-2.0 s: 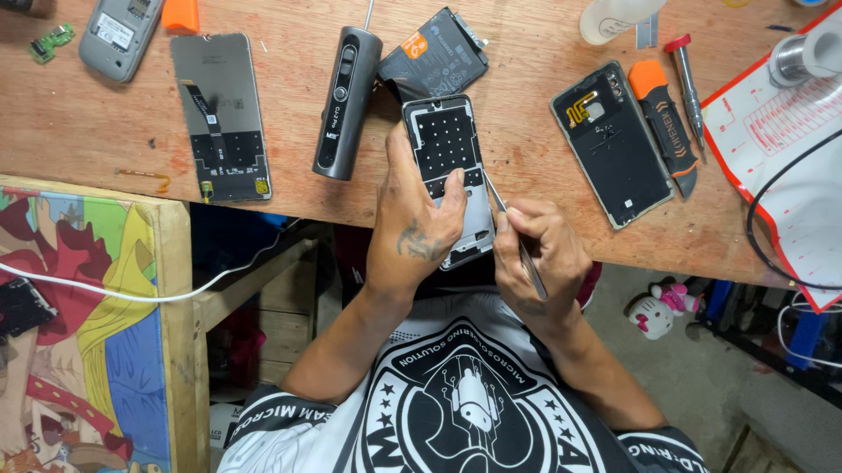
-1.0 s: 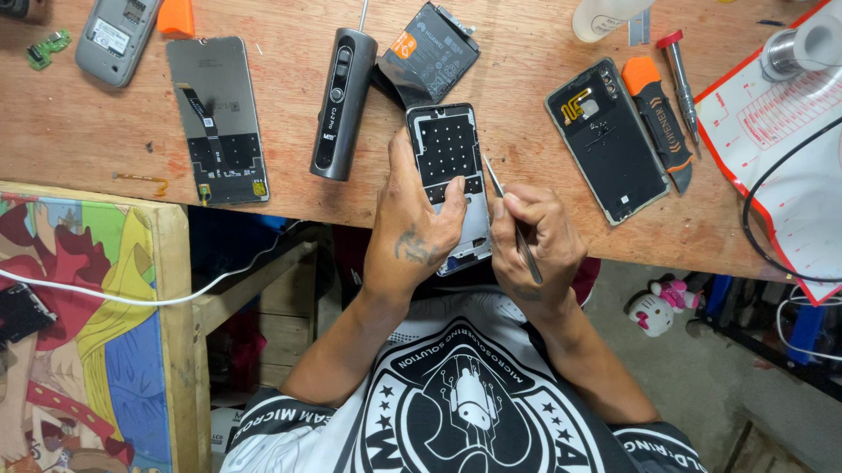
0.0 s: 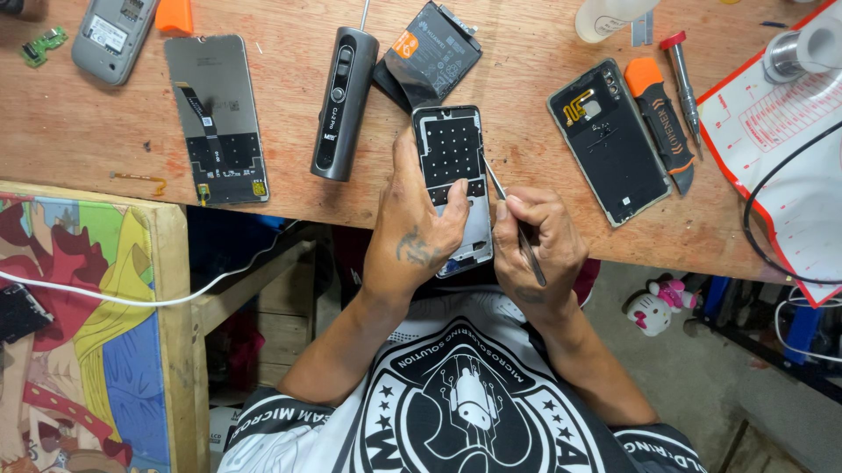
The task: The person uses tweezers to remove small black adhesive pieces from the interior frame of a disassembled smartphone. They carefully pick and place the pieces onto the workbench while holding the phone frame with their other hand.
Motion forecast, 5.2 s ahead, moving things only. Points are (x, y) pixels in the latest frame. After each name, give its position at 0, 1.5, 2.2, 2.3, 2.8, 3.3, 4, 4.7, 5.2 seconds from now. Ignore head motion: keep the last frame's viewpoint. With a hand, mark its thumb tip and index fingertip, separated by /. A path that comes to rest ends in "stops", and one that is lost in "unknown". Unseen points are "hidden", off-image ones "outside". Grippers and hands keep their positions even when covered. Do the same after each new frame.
metal tweezers: (516, 225) (520, 223) (516, 226) (518, 226) (518, 226) (514, 225) (515, 207) (515, 225) (518, 214)
right hand: (503, 201)/(516, 206) (509, 198)/(521, 205) (504, 204)/(518, 209) (505, 205)/(519, 210) (509, 203)/(520, 209) (501, 202)/(514, 207) (505, 181)/(513, 188) (503, 201)/(515, 205) (505, 192)/(516, 195)

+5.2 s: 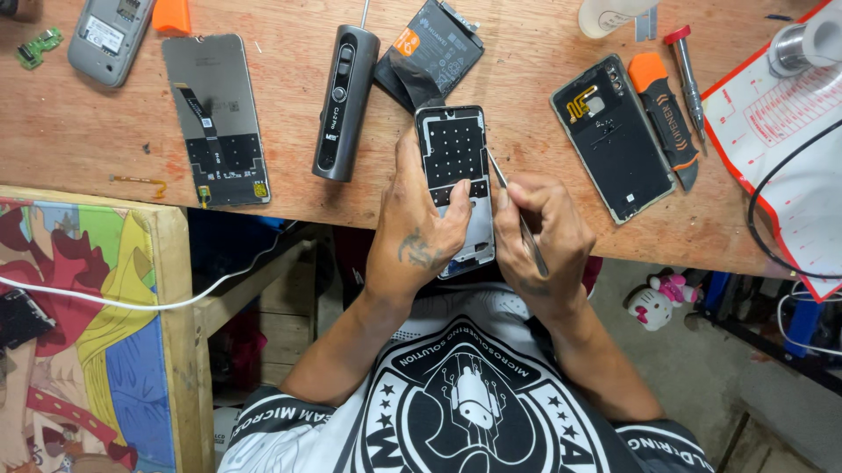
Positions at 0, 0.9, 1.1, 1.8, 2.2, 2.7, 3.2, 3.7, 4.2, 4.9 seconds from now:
smartphone inner frame: (457, 191) (454, 191) (454, 192) (455, 200) (472, 234) (476, 262) stops
metal tweezers: (518, 213) (517, 180) (520, 210) (569, 189) (555, 202) (574, 172) (535, 194) (560, 177) (528, 184) (531, 183)
left hand: (462, 180)/(433, 118) (460, 183)/(429, 119) (460, 183)/(429, 119) (459, 189)/(433, 126) (475, 225)/(457, 157) (480, 252)/(466, 188) (484, 257)/(463, 181) (480, 256)/(467, 187) (479, 256)/(461, 182) (479, 256)/(461, 179)
right hand: (506, 191)/(517, 194) (503, 156)/(513, 160) (507, 184)/(518, 187) (554, 179)/(561, 171) (496, 227)/(522, 187) (525, 177)/(543, 164) (499, 190)/(515, 186) (522, 181)/(540, 166) (491, 186)/(512, 179) (491, 182)/(511, 174)

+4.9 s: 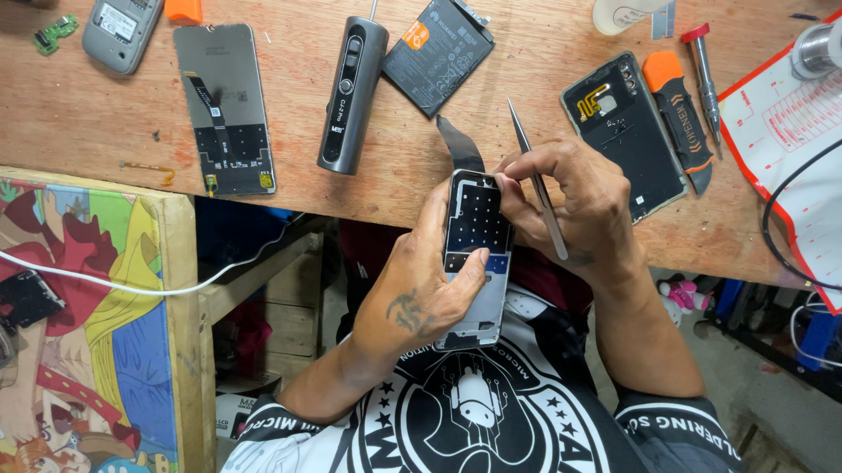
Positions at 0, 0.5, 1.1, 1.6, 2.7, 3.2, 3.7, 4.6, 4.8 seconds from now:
smartphone inner frame: (475, 259) (476, 268) (476, 263) (478, 265) (475, 265) (476, 267) (476, 264) (442, 228) (422, 218)
metal tweezers: (538, 180) (573, 173) (546, 183) (551, 185) (563, 179) (552, 192) (536, 195) (576, 189) (574, 196)
left hand: (483, 253)/(467, 175) (480, 259)/(478, 189) (482, 256)/(472, 182) (482, 259)/(475, 187) (479, 259)/(482, 186) (483, 262)/(481, 186) (478, 260)/(472, 181) (517, 276)/(435, 163) (508, 233)/(449, 149)
right hand: (497, 178)/(518, 170) (535, 173)/(549, 154) (502, 181)/(521, 170) (512, 177)/(527, 171) (522, 173)/(541, 160) (508, 188)/(525, 179) (497, 201)/(518, 189) (545, 188)/(563, 171) (552, 195)/(558, 170)

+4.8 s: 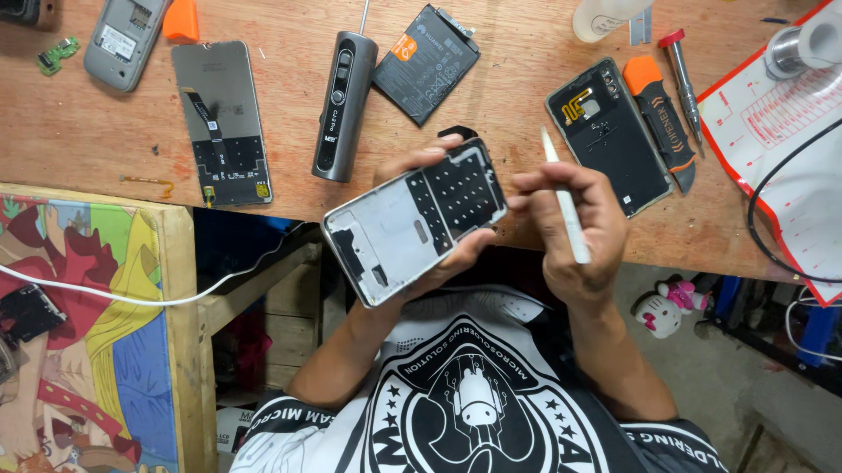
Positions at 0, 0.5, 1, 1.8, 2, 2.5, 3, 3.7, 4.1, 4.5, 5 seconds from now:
smartphone inner frame: (414, 221) (407, 208) (453, 239) (408, 191) stops
metal tweezers: (564, 197) (540, 248) (568, 226) (564, 245) (543, 245) (530, 238) (535, 233) (529, 223) (534, 213) stops
left hand: (499, 234)/(438, 154) (473, 225)/(437, 147) (479, 233)/(479, 182) (482, 210)/(433, 134) (475, 204)/(437, 130) (471, 207)/(435, 133) (469, 205)/(434, 135) (470, 203)/(442, 141) (470, 205)/(435, 135) (471, 207)/(439, 137) (470, 206)/(434, 132)
right hand: (543, 197)/(548, 173) (529, 238)/(532, 224) (559, 239)/(570, 217) (548, 218)/(563, 211) (522, 221)/(536, 217) (508, 212)/(522, 210) (511, 206)/(525, 205) (508, 199)/(518, 195) (514, 192)/(521, 189) stops

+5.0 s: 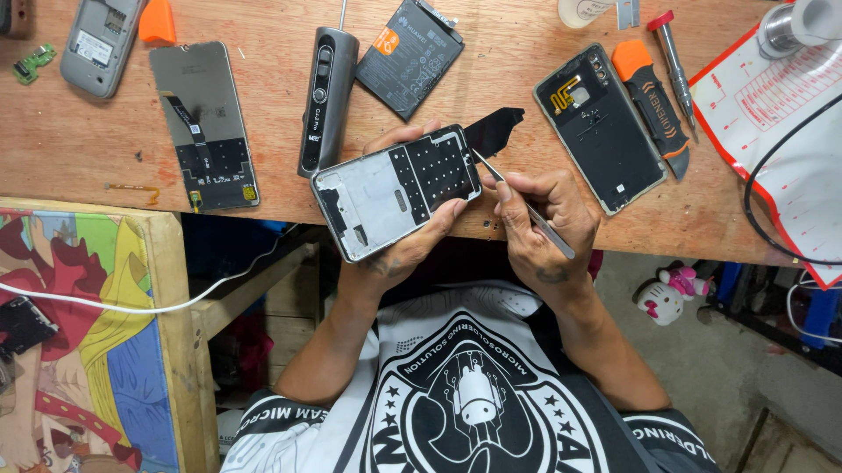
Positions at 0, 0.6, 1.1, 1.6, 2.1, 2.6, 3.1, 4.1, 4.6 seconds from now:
metal tweezers: (525, 206) (524, 207) (523, 208) (519, 204) (521, 205) (520, 196) (519, 192) (549, 191) (573, 190)
left hand: (461, 205)/(421, 131) (460, 207)/(425, 137) (463, 206)/(432, 139) (463, 207)/(430, 138) (464, 207)/(428, 137) (466, 208)/(428, 135) (464, 207)/(428, 140) (440, 231)/(420, 152) (444, 234)/(425, 153)
right hand: (505, 189)/(513, 186) (504, 190)/(510, 187) (502, 189)/(510, 187) (498, 183)/(506, 181) (498, 180)/(506, 182) (498, 171)/(505, 172) (494, 165)/(502, 167) (525, 176)/(525, 179) (562, 177)/(554, 180)

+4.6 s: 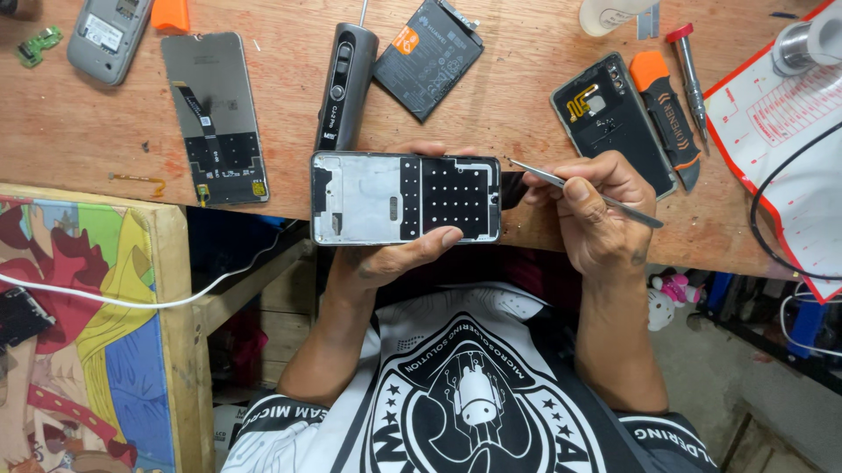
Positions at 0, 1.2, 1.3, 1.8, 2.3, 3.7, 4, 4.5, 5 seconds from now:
smartphone inner frame: (405, 198) (438, 171) (426, 165) (432, 156) (440, 140) (249, 114) (242, 119) (220, 128) (233, 130)
metal tweezers: (587, 194) (576, 251) (594, 249) (562, 212) (591, 196) (671, 182) (559, 230) (509, 263) (531, 185)
black phone back cover: (613, 134) (613, 134) (613, 134) (613, 134) (613, 134) (635, 132) stops
orange and black pry knife: (667, 118) (667, 118) (667, 118) (667, 118) (667, 118) (691, 104) (693, 115) stops
red-capped precision screwdriver: (692, 81) (692, 81) (692, 81) (692, 81) (692, 81) (712, 84) (772, 40) stops
left hand: (458, 233)/(443, 150) (458, 200)/(485, 169) (447, 198)/(475, 160) (453, 168)/(454, 142) (452, 185)/(460, 157) (280, 175)/(287, 154) (276, 179)/(283, 158) (263, 193)/(263, 169) (272, 195)/(282, 176)
right hand: (577, 181)/(568, 184) (551, 215)/(547, 208) (571, 216)/(567, 208) (516, 212)/(531, 197) (562, 190)/(567, 168) (613, 174)/(652, 161) (510, 247)/(541, 208) (454, 263)/(478, 231) (475, 199)/(498, 159)

